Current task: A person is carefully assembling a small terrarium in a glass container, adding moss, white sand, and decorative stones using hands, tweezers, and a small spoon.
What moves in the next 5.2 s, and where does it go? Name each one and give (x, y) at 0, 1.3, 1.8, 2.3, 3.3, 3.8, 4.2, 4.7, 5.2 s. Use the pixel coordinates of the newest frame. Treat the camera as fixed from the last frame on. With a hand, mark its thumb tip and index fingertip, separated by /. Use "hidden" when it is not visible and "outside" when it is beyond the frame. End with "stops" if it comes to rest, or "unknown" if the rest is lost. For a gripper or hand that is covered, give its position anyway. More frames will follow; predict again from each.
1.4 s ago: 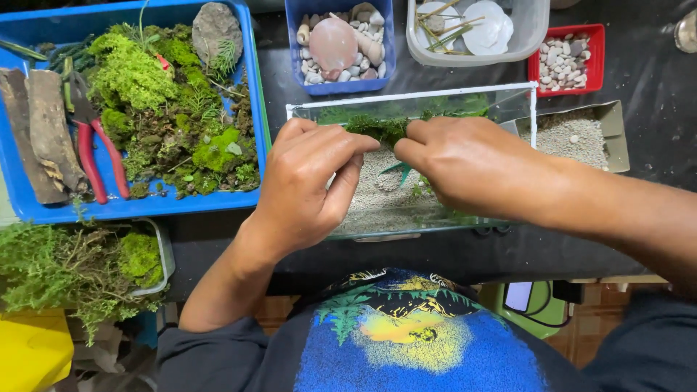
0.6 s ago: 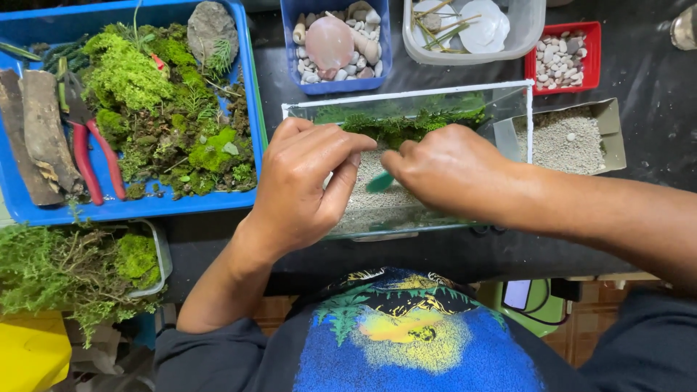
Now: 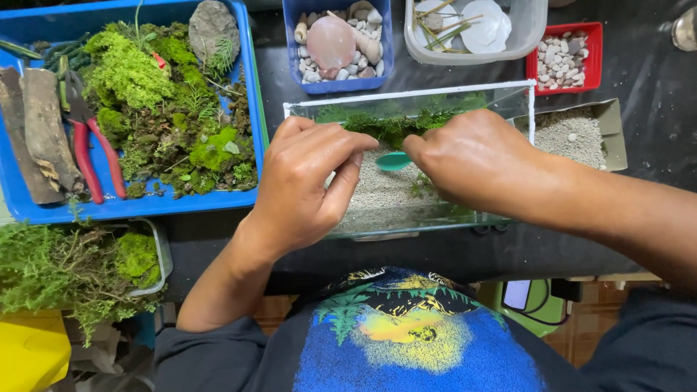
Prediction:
green plastic spoon: (396, 161) hidden hidden (358, 152) (384, 169) (400, 167) (408, 169) (419, 164) (429, 153)
right hand: (450, 154)/(437, 159) (395, 147)/(388, 151) (394, 149)/(391, 156) (401, 150)/(375, 143) (441, 156)/(414, 153) (463, 156)/(444, 159) (459, 152)/(453, 161) (465, 145)/(463, 155) (474, 140)/(473, 153)

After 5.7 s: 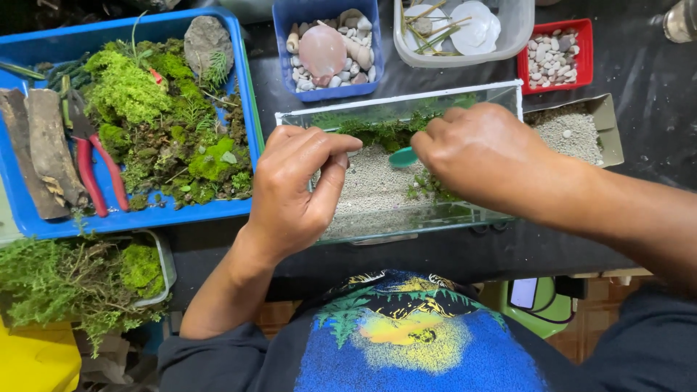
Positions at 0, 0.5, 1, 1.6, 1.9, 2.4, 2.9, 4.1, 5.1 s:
green plastic spoon: (404, 157) (401, 152) (412, 139) (510, 127) (519, 120) (572, 115) (550, 144) (533, 145) (534, 148)
right hand: (452, 145)/(450, 158) (454, 145)/(447, 158) (475, 137)/(462, 148) (555, 132)/(558, 121) (549, 136)/(556, 118) (588, 138)/(598, 122) (591, 154)/(587, 147) (562, 161)/(555, 150) (562, 146)/(561, 144)

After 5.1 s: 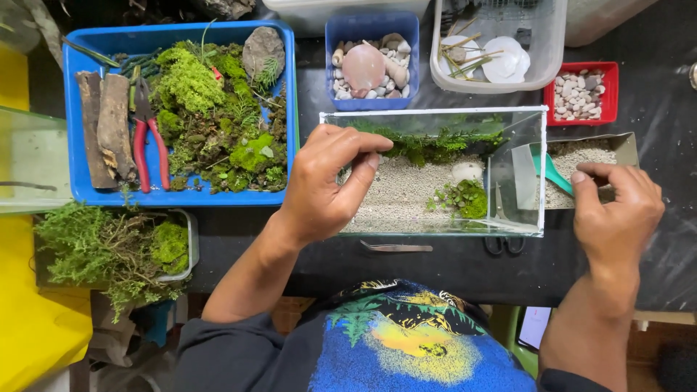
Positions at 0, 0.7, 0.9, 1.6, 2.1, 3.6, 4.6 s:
green plastic spoon: (554, 175) (508, 175) stops
left hand: (375, 157)/(389, 153) (267, 190)/(284, 176) (197, 177)/(210, 166) (211, 188)/(219, 185) (220, 179)/(222, 178) (220, 174)/(214, 162) (267, 169)/(251, 127)
right hand: (582, 176)/(581, 174) (584, 173)/(578, 157) (568, 174)/(563, 176) (474, 199)/(468, 186) (469, 205)/(462, 190) (456, 202)/(456, 192) (450, 200)/(449, 188)

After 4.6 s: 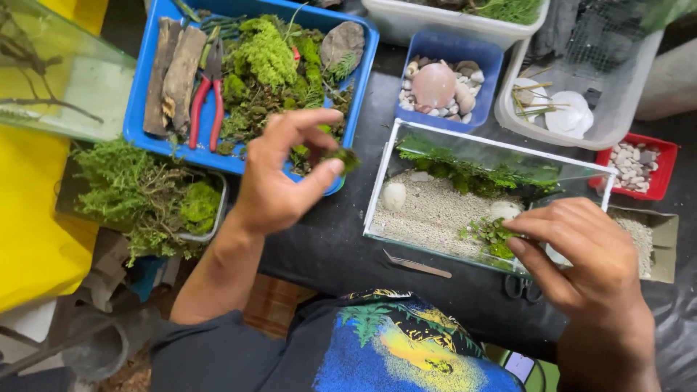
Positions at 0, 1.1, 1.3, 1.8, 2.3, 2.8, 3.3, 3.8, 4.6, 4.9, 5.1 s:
small green moss clump: (344, 161) (425, 214) (409, 212) hidden hidden hidden hidden hidden hidden (391, 213) (391, 213)
left hand: (336, 163)/(337, 119) (417, 181)/(429, 134) (412, 182)/(424, 154) (411, 186)/(424, 160) (410, 184)/(423, 161) (413, 185)/(425, 163) (415, 184)/(424, 164) (415, 184)/(426, 164) (414, 185)/(426, 164) (413, 181)/(423, 164) (414, 178)/(422, 161)
right hand: (505, 237)/(506, 227) (429, 212)/(420, 202) (419, 209)/(422, 206) (398, 200)/(395, 207) (404, 204)/(402, 213) (422, 220)/(421, 223) (421, 217)/(431, 218) (426, 217)/(435, 218) (416, 216)/(428, 217) (451, 200)/(435, 188) (534, 197)/(531, 186)

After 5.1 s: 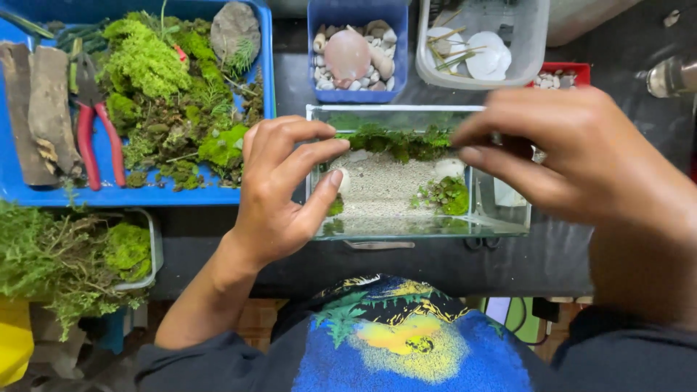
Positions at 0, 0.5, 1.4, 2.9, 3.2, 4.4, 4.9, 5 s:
small slender spiral shell: (320, 41) (320, 41) (320, 41) hidden (342, 23) (353, 70) hidden hidden
left hand: (340, 171)/(344, 151) (342, 170)/(347, 150) (339, 169)/(346, 152) (318, 39)/(327, 59) (300, 22)/(313, 23) (343, 67)/(341, 67) (344, 55)/(350, 69) (341, 56)/(350, 64)
right hand: (463, 161)/(458, 150) (513, 188)/(518, 187) (487, 182)/(494, 188) stops

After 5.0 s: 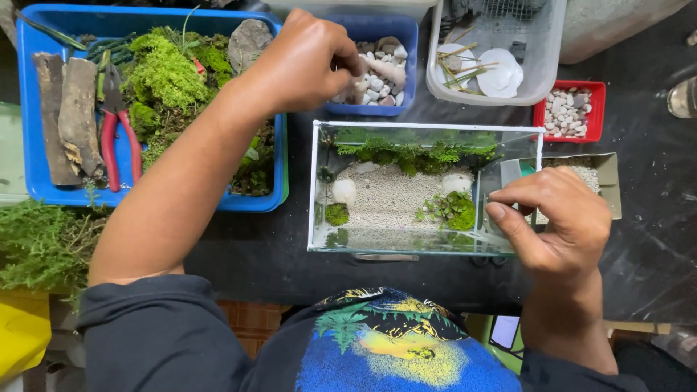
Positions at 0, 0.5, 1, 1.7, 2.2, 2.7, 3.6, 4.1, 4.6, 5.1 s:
flat round pink shell: (352, 78) (355, 61) (402, 154) (376, 213) (342, 209) (328, 217) hidden hidden hidden hidden
left hand: (349, 70)/(359, 78) (326, 57)/(345, 58) (386, 148)/(402, 150) (376, 203)/(364, 207) (311, 193)/(326, 194) (309, 205)/(324, 205) (305, 210)/(323, 211) stops
right hand: (488, 200)/(495, 203) (492, 197)/(499, 194) (435, 133)/(424, 99) (384, 199)/(378, 190) (365, 190)/(339, 193) (353, 191)/(342, 200) (355, 214)/(339, 212) (358, 217)/(341, 216) (351, 207)/(343, 211) (325, 216)/(348, 215)

